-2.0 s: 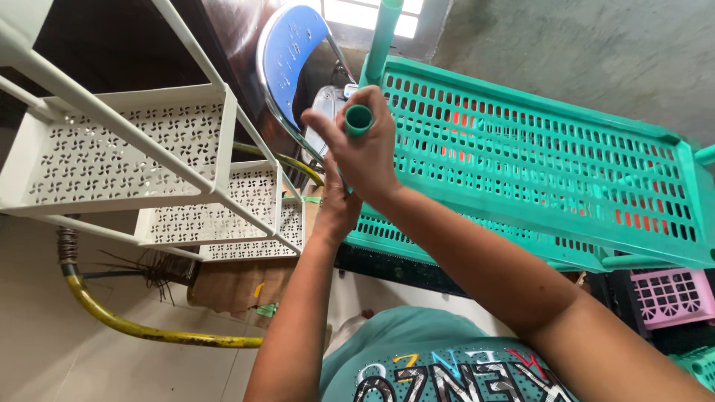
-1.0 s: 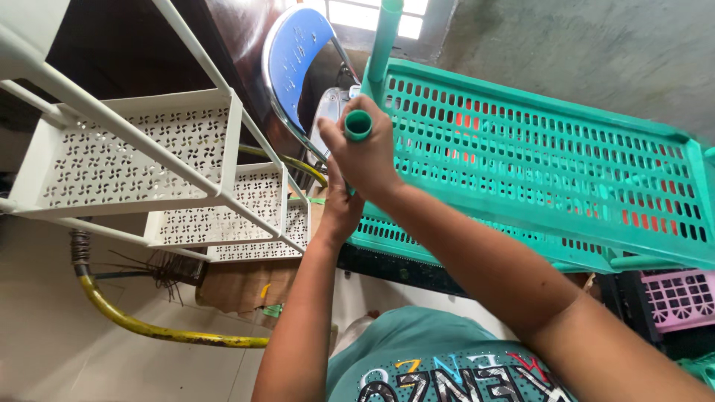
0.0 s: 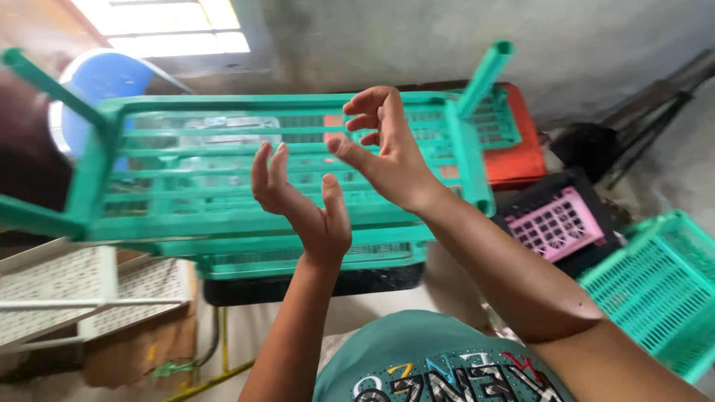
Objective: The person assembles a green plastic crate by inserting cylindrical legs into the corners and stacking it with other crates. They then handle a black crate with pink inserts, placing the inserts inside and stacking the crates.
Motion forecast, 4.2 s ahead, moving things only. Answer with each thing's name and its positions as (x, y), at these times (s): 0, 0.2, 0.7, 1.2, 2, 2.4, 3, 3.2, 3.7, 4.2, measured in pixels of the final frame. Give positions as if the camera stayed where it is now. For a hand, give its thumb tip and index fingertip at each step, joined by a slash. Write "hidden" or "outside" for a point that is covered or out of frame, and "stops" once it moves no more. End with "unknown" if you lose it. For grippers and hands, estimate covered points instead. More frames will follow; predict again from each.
green plastic tube leg: hidden hidden hidden (419, 146) (419, 146) (421, 139) (496, 90) (541, 79) (649, 79) (628, 140)
left hand: (327, 176)/(281, 148) (441, 172)/(413, 134) (572, 91)/(556, 77) (501, 70)/(488, 78) (415, 140)/(408, 147) (417, 143)/(410, 149) (499, 98)/(484, 99) (553, 92)/(539, 86) (579, 151)/(584, 114) (481, 183)/(491, 145)
right hand: (335, 144)/(357, 103) (457, 123)/(472, 105) (589, 81)/(603, 73) (532, 74)/(541, 69) (428, 157)/(425, 149) (427, 158)/(430, 148) (492, 115)/(506, 105) (534, 113)/(550, 103) (660, 85)/(673, 67) (587, 131)/(599, 105)

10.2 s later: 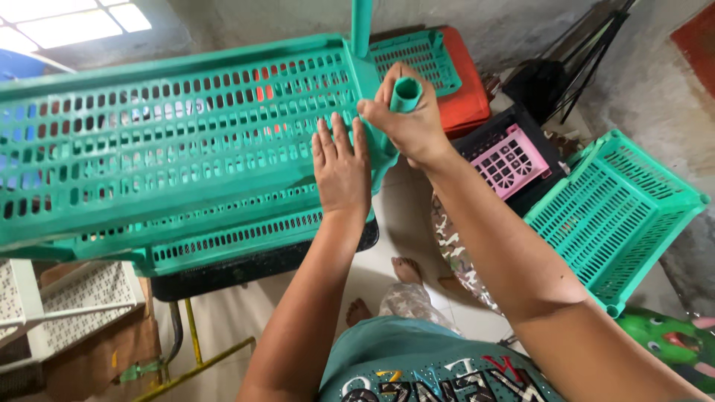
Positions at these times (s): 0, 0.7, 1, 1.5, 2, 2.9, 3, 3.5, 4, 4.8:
green slotted plastic shelf tray: (413, 56) (413, 56) (413, 56) (413, 56) (413, 56) outside outside outside outside outside
left hand: (355, 150)/(353, 117) (456, 189)/(459, 177) (429, 118)/(433, 116) (377, 118)/(382, 120) (371, 129)/(375, 131) (386, 111)/(386, 119) (396, 93)/(395, 100) (470, 18)/(444, 11) outside (205, 78)/(161, 45)
right hand: (362, 105)/(387, 101) (495, 69)/(496, 65) (475, 76)/(476, 77) (432, 113)/(432, 116) (409, 119)/(408, 126) (456, 100)/(452, 98) (472, 102)/(469, 98) (564, 87)/(554, 82) (610, 6)/(566, 17) outside

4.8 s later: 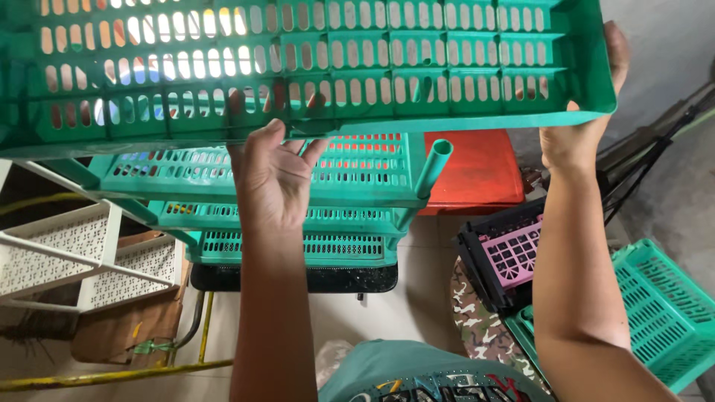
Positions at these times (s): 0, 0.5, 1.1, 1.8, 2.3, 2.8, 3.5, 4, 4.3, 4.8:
green slotted plastic shelf tray: (296, 56) (259, 40) (216, 11) (177, 13) (155, 29) (158, 46) (203, 17) (217, 21) (217, 24) (207, 56)
left hand: (275, 128)/(251, 98) (95, 47)/(140, 39) (171, 53)/(192, 67) (169, 63)/(190, 45) (157, 99)/(166, 57) (157, 62)/(171, 50) outside outside/(171, 3) outside/(176, 5) (187, 90)/(188, 85)
right hand: (541, 79)/(608, 37) (477, 58)/(526, 42) (418, 63)/(452, 46) (436, 23)/(459, 55) (437, 22)/(438, 50) (491, 77)/(473, 83) (487, 63)/(458, 62) (480, 56)/(462, 58) (483, 51)/(462, 50) (474, 88)/(453, 80)

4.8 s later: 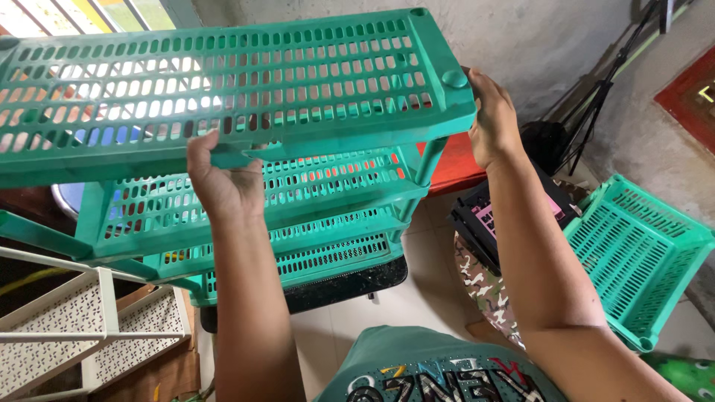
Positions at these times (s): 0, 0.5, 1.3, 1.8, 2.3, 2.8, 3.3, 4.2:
green slotted plastic shelf tray: (223, 95) (227, 107) (221, 113) (222, 114) (207, 133) (190, 131) (141, 125) (61, 143)
left hand: (210, 132)/(207, 127) (218, 150)/(216, 142) (221, 156)/(222, 148) (221, 157)/(223, 157) (218, 164)/(236, 146) (279, 202)/(276, 175) outside (27, 138)/(35, 130)
right hand: (477, 73)/(453, 70) (468, 87)/(446, 86) (524, 25)/(494, 92) outside/(489, 68) (201, 190)/(213, 181) (94, 206)/(53, 176) (74, 176)/(44, 148) (38, 215)/outside

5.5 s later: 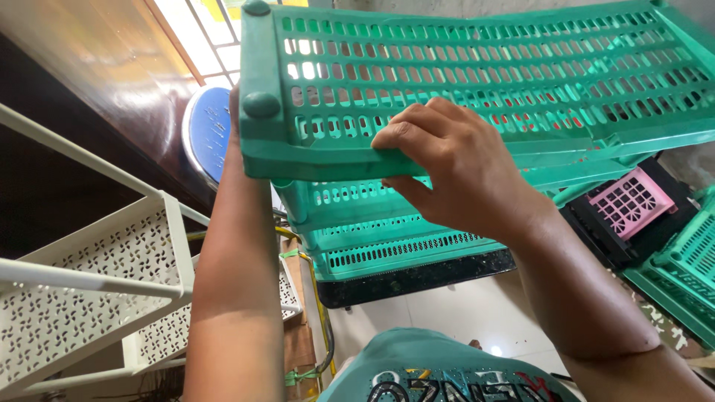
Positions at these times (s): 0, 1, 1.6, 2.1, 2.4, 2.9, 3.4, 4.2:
green slotted plastic shelf tray: (486, 84) (489, 82) (501, 82) (500, 87) stops
left hand: (257, 73)/(273, 69) (235, 148)/(267, 130) (230, 169)/(291, 130) (269, 159)/(303, 135) (265, 161)/(301, 145) (261, 165)/(286, 151) (293, 102)/(274, 68) (290, 86)/(281, 68)
right hand: (386, 180)/(382, 145) (396, 184)/(367, 144) (401, 178)/(369, 143) (384, 204)/(366, 153) (275, 18)/(317, 79) outside/(283, 44) outside outside

